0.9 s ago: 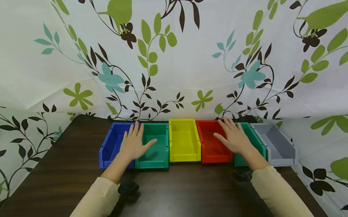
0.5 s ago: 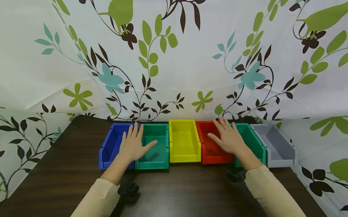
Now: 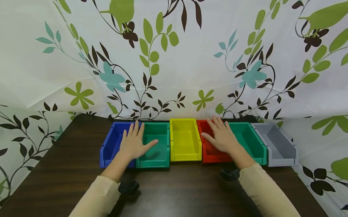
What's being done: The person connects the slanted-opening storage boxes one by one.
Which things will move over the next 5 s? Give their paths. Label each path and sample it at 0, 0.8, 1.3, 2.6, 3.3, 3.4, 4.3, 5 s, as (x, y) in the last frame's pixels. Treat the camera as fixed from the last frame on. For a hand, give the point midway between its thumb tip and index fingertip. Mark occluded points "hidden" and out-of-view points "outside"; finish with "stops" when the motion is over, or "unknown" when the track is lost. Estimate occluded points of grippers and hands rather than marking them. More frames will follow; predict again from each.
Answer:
green storage box: (154, 145) (154, 145) (154, 145) (154, 145) (149, 143) (149, 143) (152, 137) (154, 134)

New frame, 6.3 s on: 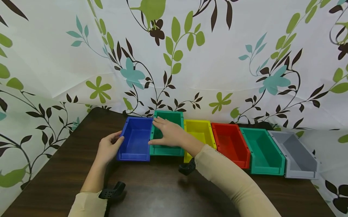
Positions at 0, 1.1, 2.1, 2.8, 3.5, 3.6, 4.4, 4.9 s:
green storage box: (167, 133) hidden (168, 140) stops
left hand: (118, 135) (118, 135) (118, 135) (118, 135) (118, 134) (118, 134) (146, 132) (149, 136)

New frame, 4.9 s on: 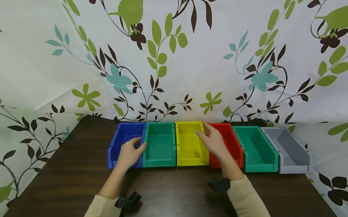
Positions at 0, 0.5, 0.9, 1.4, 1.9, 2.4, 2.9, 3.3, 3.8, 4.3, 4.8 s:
blue storage box: (128, 145) (128, 145) (122, 144) (121, 144) (119, 145) (121, 145) (123, 145) (123, 145) stops
green storage box: (160, 145) (160, 144) (154, 143) (153, 144) (151, 145) (154, 144) (155, 145) (156, 145) stops
yellow storage box: (192, 143) (192, 144) (186, 143) (185, 143) (184, 145) (188, 140) (190, 139) stops
left hand: (141, 142) (140, 141) (135, 140) (134, 140) (132, 141) (135, 141) (137, 142) (138, 142) (139, 142) stops
right hand: (199, 126) (205, 123) (199, 127) (197, 133) (195, 137) (200, 133) (202, 131) (203, 131) (202, 128) (202, 127) (195, 127)

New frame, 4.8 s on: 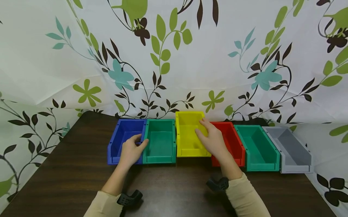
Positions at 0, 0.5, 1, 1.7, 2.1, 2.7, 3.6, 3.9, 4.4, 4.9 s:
yellow storage box: (192, 134) (193, 135) (192, 134) (192, 135) (192, 135) (192, 137) (192, 139) (192, 140) (191, 141) (189, 142)
right hand: (197, 125) (177, 127) (175, 128) (175, 129) (174, 130) (174, 131) (174, 134) (173, 136) (179, 137) (211, 128)

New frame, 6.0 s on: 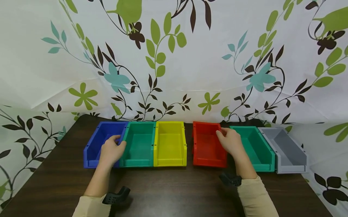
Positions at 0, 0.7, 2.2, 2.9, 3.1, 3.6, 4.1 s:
red storage box: (209, 145) (201, 143) (202, 137) stops
left hand: (117, 140) (142, 137) (149, 141) stops
right hand: (220, 130) (213, 132) (214, 127) stops

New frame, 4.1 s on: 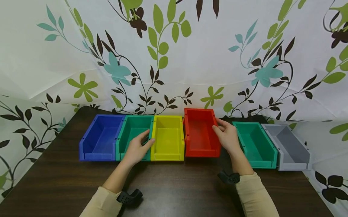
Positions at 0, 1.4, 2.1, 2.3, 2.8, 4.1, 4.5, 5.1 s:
blue storage box: (102, 137) (102, 137) (102, 137) (102, 137) (102, 137) (99, 139) (98, 135) (94, 134)
green storage box: (135, 138) (135, 138) (135, 138) (135, 138) (135, 138) (133, 138) (129, 137) (125, 135)
yellow storage box: (167, 138) (168, 139) (168, 138) (168, 138) (168, 138) (165, 138) (161, 139) (157, 137)
red storage box: (202, 133) (201, 134) (202, 133) (202, 133) (200, 137) (197, 138) (194, 140) (189, 139)
left hand: (150, 135) (150, 135) (150, 135) (150, 135) (150, 135) (147, 135) (142, 135) (136, 133)
right hand: (215, 122) (212, 121) (185, 131) (184, 132) (183, 136) (204, 130) (231, 127) (261, 132)

